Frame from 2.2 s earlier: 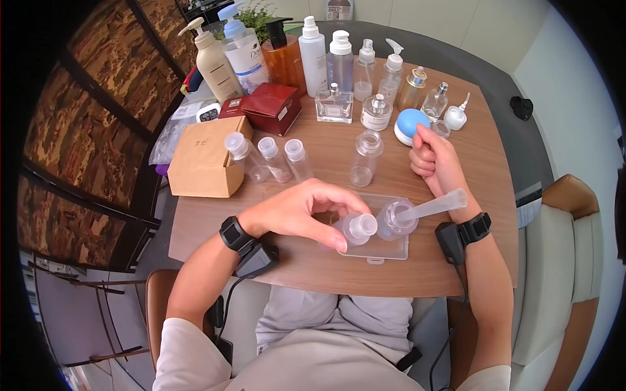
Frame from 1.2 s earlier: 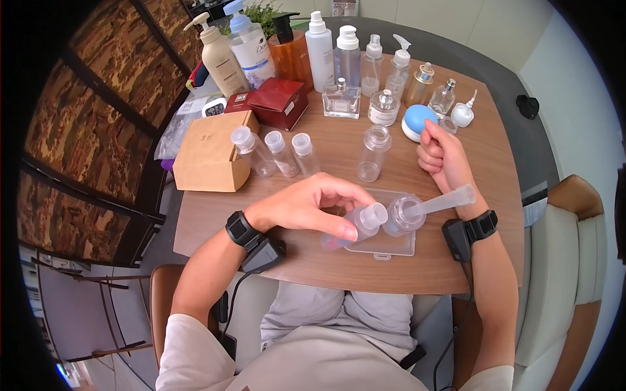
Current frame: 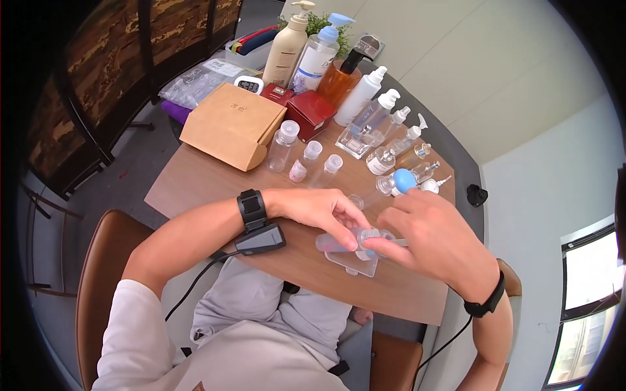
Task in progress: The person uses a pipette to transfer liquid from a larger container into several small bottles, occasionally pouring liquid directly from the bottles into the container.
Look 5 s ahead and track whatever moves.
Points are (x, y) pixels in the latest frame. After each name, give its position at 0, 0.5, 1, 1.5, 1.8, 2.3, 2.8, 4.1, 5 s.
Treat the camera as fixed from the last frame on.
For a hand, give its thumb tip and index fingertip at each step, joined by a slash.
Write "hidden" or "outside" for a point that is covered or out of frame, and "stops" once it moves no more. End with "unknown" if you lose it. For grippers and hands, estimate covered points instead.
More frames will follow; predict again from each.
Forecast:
small clear bottle with pink and blue print: (340, 241) (342, 240) (341, 241) (344, 241) (344, 239) (348, 239) (346, 238) (356, 236) (356, 238)
small translucent bottle cap: (371, 238) (373, 236) (372, 236) (374, 235) (372, 231) (371, 231) (466, 201) (385, 261) (385, 261)
right hand: (375, 241)/(395, 227) (378, 241)/(383, 221) (376, 243)/(381, 225) (370, 243)/(377, 224) (387, 247)/(388, 229) (384, 248)/(387, 230) (468, 210)/(469, 197) (439, 207)/(435, 225) (446, 209)/(440, 222)

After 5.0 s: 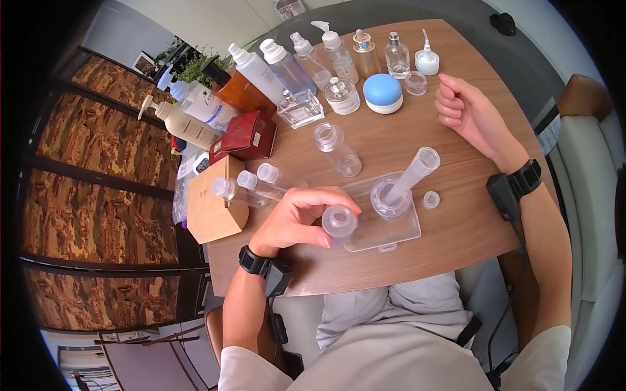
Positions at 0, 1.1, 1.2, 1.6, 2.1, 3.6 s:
clear plastic pipette: (412, 175) (412, 175) (412, 175) (412, 175) (412, 175) (404, 186)
left hand: (329, 252)/(353, 213) (330, 243)/(352, 208) (330, 243)/(352, 208) (331, 243)/(353, 208) (332, 244)/(353, 209) (334, 235)/(356, 208)

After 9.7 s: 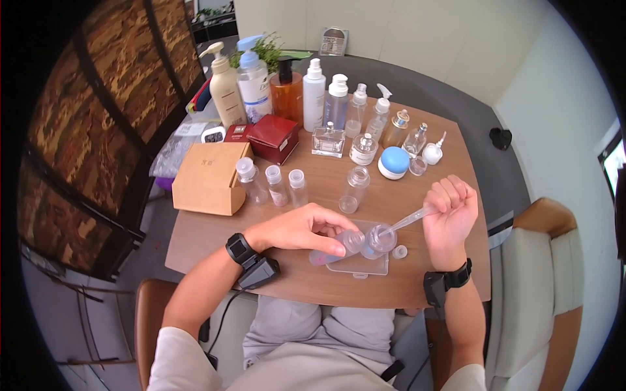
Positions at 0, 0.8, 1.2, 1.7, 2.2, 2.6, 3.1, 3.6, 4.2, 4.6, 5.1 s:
small clear bottle with pink and blue print: (337, 249) (341, 247) (342, 247) (342, 247) (343, 247) (344, 246) (342, 246) (342, 246) (342, 246) (342, 244) (327, 239)
clear plastic pipette: (421, 213) (414, 214) (417, 210) (410, 210) (409, 210) (410, 209) (411, 206) (410, 207) (409, 205) (407, 198) (385, 206)
left hand: (338, 258)/(355, 240) (343, 253)/(356, 235) (347, 253)/(356, 234) (343, 253)/(356, 234) (347, 253)/(354, 233) (347, 254)/(355, 233) (346, 254)/(354, 234) (344, 254)/(355, 234) (345, 253)/(357, 232) (344, 248)/(358, 229) (324, 234)/(354, 218)
right hand: (464, 181)/(463, 199) (455, 181)/(456, 198) (458, 174)/(460, 191) (450, 174)/(452, 190) (449, 175)/(451, 189) unknown

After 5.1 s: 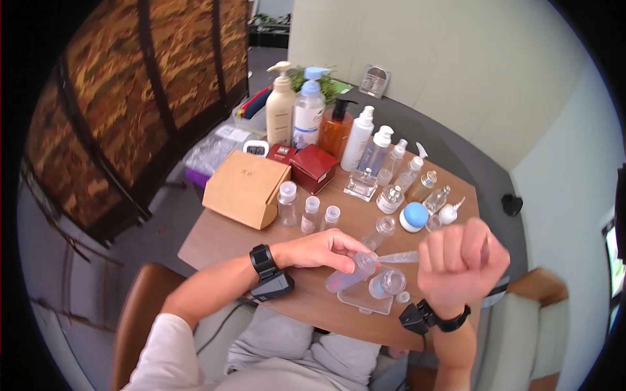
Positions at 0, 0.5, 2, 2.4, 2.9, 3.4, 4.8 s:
clear plastic pipette: (415, 257) (390, 270) hidden (389, 271) (408, 266) (456, 267) (406, 277)
left hand: (353, 268)/(376, 260) (354, 279)/(375, 267) (354, 276)/(375, 268) (353, 277)/(374, 268) (354, 279)/(375, 268) (357, 278)/(376, 269) (362, 277)/(372, 278)
right hand: (498, 229)/(469, 264) (476, 271)/(447, 293) unknown

